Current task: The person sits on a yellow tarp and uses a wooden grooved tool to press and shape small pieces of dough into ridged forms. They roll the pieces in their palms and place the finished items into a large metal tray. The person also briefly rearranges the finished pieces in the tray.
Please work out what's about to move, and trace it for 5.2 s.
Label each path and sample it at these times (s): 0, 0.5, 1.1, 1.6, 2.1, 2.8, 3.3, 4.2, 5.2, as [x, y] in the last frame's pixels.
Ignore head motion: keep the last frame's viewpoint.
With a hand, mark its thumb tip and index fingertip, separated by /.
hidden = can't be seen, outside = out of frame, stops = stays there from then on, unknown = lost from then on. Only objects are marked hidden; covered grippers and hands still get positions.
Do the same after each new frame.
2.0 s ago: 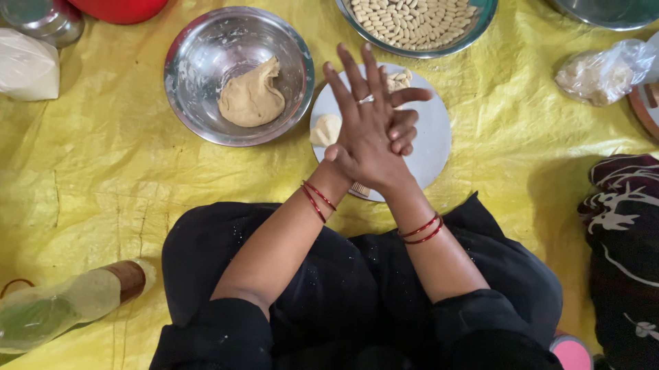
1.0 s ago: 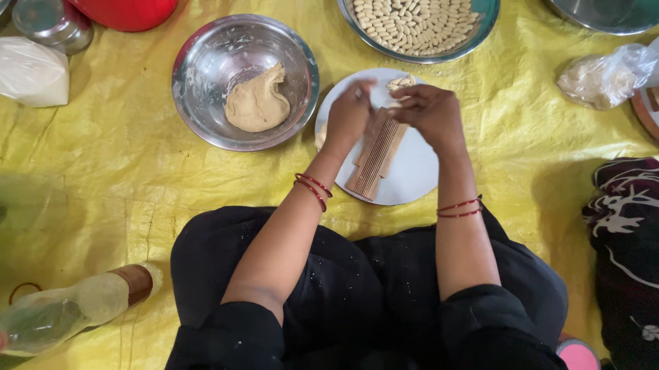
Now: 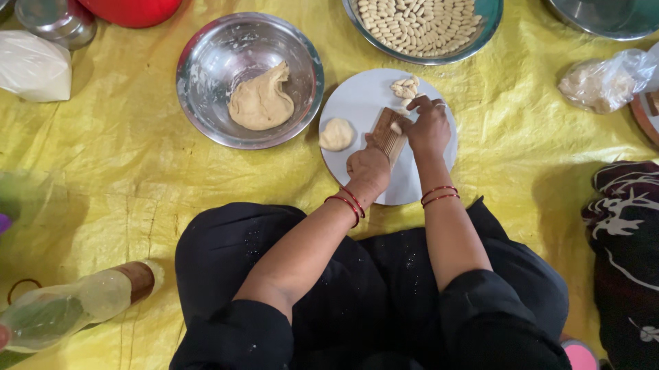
large steel tray of shaped dough pieces: [422, 18] [422, 18] [422, 18] [422, 18] [422, 18] [422, 18] [422, 18] [422, 18] outside
small oval dough piece: [396, 127] [409, 82] [409, 82] [409, 82] [409, 82] [409, 82] [409, 82] [409, 82] hidden
left hand: [378, 169]/[363, 134] [377, 159]/[364, 132] outside [306, 226]/[297, 176] unknown
right hand: [399, 125]/[413, 111] [431, 107]/[445, 102] [596, 202]/[602, 182] outside outside outside [563, 344]/[581, 358] [494, 52]/[493, 56] [455, 101]/[427, 101]

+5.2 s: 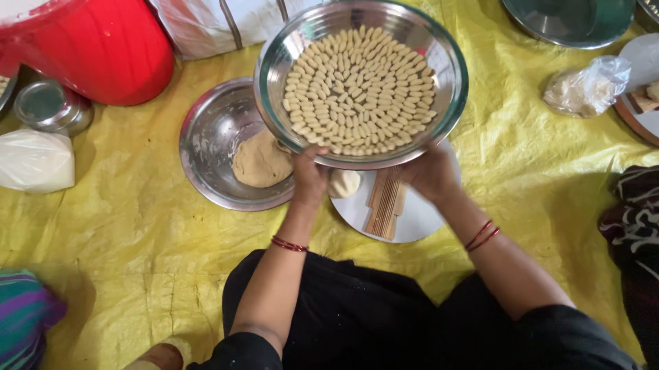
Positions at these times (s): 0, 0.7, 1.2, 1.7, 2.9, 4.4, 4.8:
large steel tray of shaped dough pieces: [360, 85] [332, 80] [300, 69] [307, 80] [335, 89] [328, 89] [329, 89]
handful of ridged dough pieces: [406, 127] [406, 127] [406, 127] [397, 142] [360, 146] [348, 152] [349, 154]
left hand: [327, 144]/[320, 125] [296, 155]/[296, 154] [262, 145]/[261, 121] [272, 150]/[268, 134] [298, 148]/[291, 132] [297, 146]/[285, 126] [298, 145]/[291, 128]
right hand: [423, 138]/[397, 139] [423, 109]/[401, 111] [416, 135]/[418, 119] [395, 146]/[398, 127] [355, 144]/[359, 140] [349, 146]/[348, 137] [352, 143]/[347, 140]

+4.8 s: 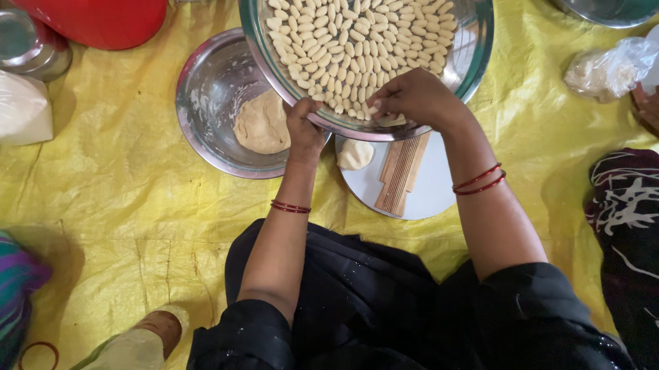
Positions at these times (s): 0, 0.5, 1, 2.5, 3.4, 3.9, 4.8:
handful of ridged dough pieces: [389, 118] [384, 117] [383, 111] [388, 114] [387, 111] [385, 107] [379, 105]
right hand: [381, 107]/[375, 102] [382, 112]/[377, 107] [391, 108]/[380, 99] [382, 107]/[388, 103] [389, 107]/[391, 104] [389, 108]/[387, 98] [444, 86]/[450, 87]

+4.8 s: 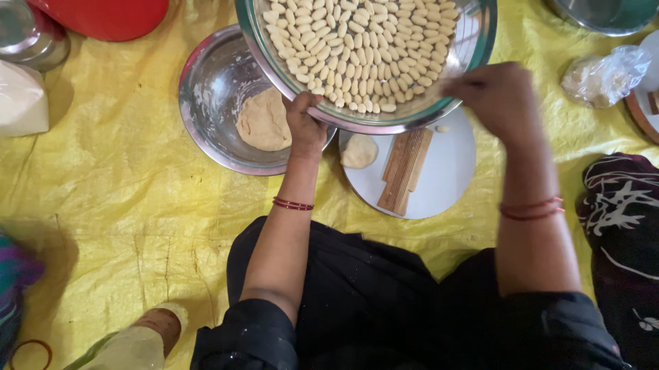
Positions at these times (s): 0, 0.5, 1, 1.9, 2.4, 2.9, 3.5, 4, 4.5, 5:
large steel tray of shaped dough pieces: [366, 35] [358, 38] [363, 40] [360, 41] [355, 37] [358, 35] [359, 34] [356, 35] [336, 27] [328, 23]
left hand: [315, 100]/[299, 77] [307, 104]/[294, 78] [312, 102]/[297, 78] [309, 99]/[298, 78] [303, 99]/[296, 68] [307, 100]/[297, 74] [310, 98]/[295, 77] [307, 100]/[294, 71] [287, 96]/[278, 71] [281, 96]/[269, 67]
right hand: [446, 89]/[452, 90] [439, 100]/[437, 90] [387, 108]/[382, 102] [483, 98]/[484, 96] [440, 139]/[443, 128] [424, 100]/[431, 85] [390, 103]/[396, 101] [389, 104]/[382, 100] [455, 93]/[450, 85] [401, 100]/[403, 91]

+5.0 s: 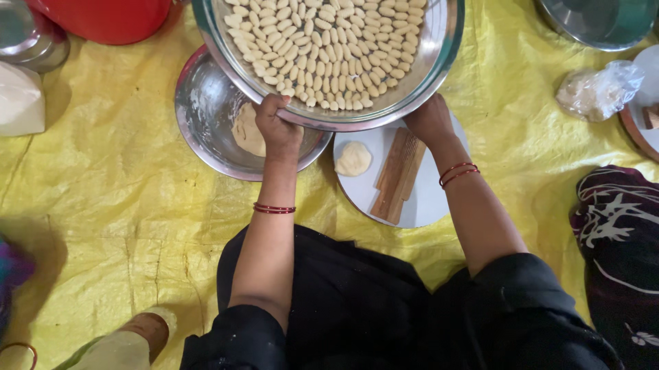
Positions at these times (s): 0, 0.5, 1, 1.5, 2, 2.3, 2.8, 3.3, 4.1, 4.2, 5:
large steel tray of shaped dough pieces: [328, 31] [328, 31] [332, 31] [334, 33] [335, 35] [335, 36] [345, 37] [365, 44] [334, 36] [336, 37] [361, 52]
left hand: [282, 101]/[271, 73] [283, 100]/[271, 78] [284, 101]/[272, 79] [287, 100]/[275, 81] [288, 99]/[275, 78] [288, 98]/[273, 78] [286, 94]/[282, 78] [317, 105]/[316, 86] [289, 102]/[283, 98] [291, 103]/[284, 98] [310, 117]/[310, 115]
right hand: [401, 106]/[403, 98] [428, 94]/[425, 89] [411, 79]/[406, 65] [378, 95]/[374, 86] [393, 96]/[371, 94] [385, 98]/[371, 92] [457, 50]/[471, 43] [437, 105]/[433, 96] [421, 136]/[420, 119] [432, 142]/[430, 128] [472, 96]/[469, 86]

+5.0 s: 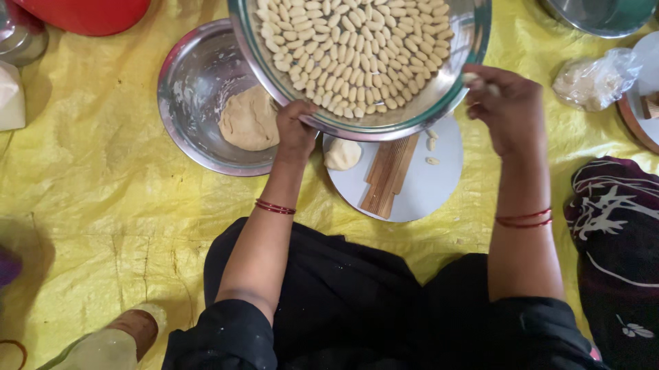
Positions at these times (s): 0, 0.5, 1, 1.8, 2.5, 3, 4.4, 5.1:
large steel tray of shaped dough pieces: [359, 39] [385, 55] [379, 53] [378, 51] [382, 54] [334, 33] [373, 52] [368, 50]
left hand: [307, 106]/[307, 104] [326, 116]/[326, 91] [321, 112]/[319, 88] [320, 110]/[317, 89] [321, 111]/[317, 89] [284, 95]/[282, 94] [310, 110]/[309, 111] [306, 109]/[305, 101]
right hand: [473, 86]/[470, 76] [385, 131]/[381, 122] [394, 118]/[390, 112] [391, 117]/[386, 108] [389, 122]/[387, 111] [440, 97]/[439, 89] [387, 124]/[379, 110] [462, 82]/[458, 76]

